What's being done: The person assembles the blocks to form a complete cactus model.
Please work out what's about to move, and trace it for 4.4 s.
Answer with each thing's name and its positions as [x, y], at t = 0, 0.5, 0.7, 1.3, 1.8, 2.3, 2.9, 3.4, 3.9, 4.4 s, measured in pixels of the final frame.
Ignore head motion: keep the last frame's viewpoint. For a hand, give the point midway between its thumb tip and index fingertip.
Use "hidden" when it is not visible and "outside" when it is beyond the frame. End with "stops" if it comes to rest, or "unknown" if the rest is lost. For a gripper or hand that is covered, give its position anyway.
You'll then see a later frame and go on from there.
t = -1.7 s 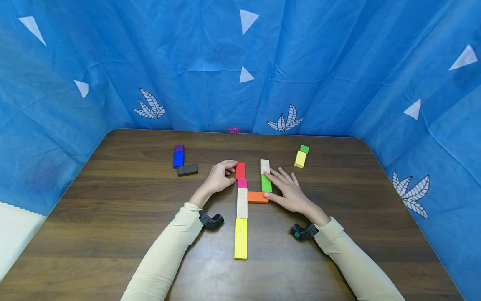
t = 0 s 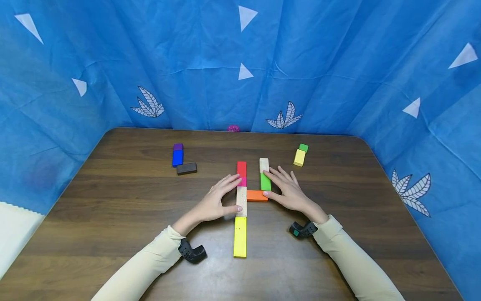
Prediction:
short pale yellow block: [299, 157] [299, 157] [299, 157] [299, 157] [299, 157] [298, 157] [299, 157] [299, 157] [298, 157] [279, 142]
left hand: [241, 194] [242, 214] stops

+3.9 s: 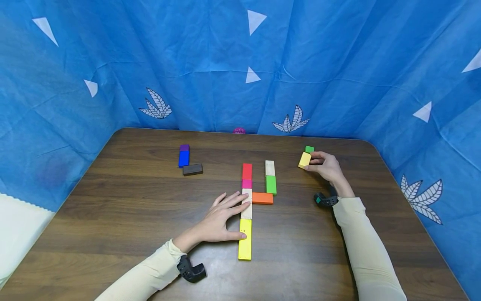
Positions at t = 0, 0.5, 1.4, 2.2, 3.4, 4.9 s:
short pale yellow block: [304, 161] [286, 145] [249, 153] [248, 155] stops
right hand: [310, 160] [290, 144] [252, 151] [250, 155] [249, 155] [317, 146]

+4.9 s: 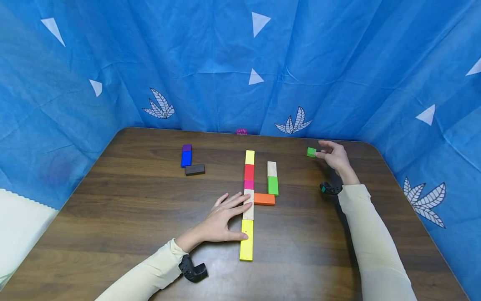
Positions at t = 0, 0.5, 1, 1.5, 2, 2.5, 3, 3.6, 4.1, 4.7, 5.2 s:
small green cube: [311, 152] [311, 152] [311, 152] [306, 148] [285, 137] [262, 136] [252, 144] stops
right hand: [319, 147] [317, 151] [317, 152] [312, 147] [290, 136] [266, 135] [255, 142] [254, 145] [253, 146] [258, 141] [272, 153]

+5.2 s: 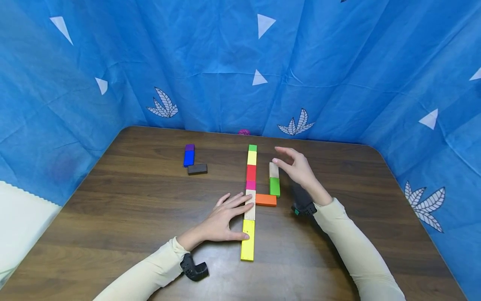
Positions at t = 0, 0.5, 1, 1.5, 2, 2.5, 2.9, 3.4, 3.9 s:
dark brown block: [198, 169] [198, 169] [198, 169] [198, 169] [198, 169] [198, 169] [198, 169] [206, 171] [228, 170]
left hand: [251, 222] [251, 222] [251, 221] [237, 200] [189, 172] [189, 170] [188, 169] [197, 170] [220, 169]
right hand: [274, 154] [276, 177] [274, 186] unknown

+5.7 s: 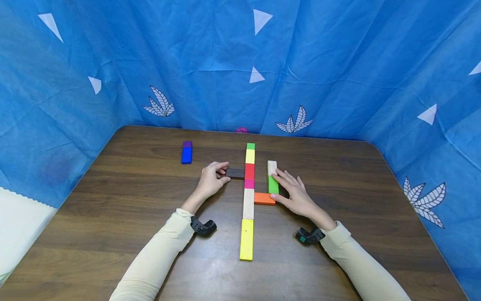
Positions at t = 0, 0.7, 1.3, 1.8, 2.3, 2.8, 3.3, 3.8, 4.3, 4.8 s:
blue block: [186, 156] [186, 156] [190, 155] [190, 155] [190, 156] [192, 156] [192, 155] [193, 156] [218, 154] [224, 160]
left hand: [228, 171] [179, 149] [185, 155] [184, 155] [185, 156] [186, 157] [187, 156] [187, 155] [213, 155] [220, 160]

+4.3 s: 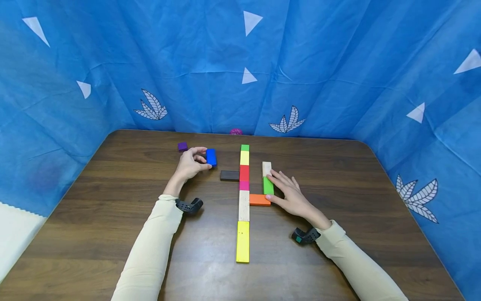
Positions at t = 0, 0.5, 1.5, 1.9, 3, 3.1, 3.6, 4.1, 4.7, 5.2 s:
blue block: [211, 157] [218, 162] [223, 163] stops
small purple cube: [183, 146] [183, 146] [183, 146] [183, 146] [183, 147] [183, 147] [183, 147] [184, 146] [215, 143] [222, 151]
left hand: [207, 158] [214, 163] [219, 163] [219, 164] [177, 145] [176, 146] [177, 146] [178, 145] [210, 143] [218, 149]

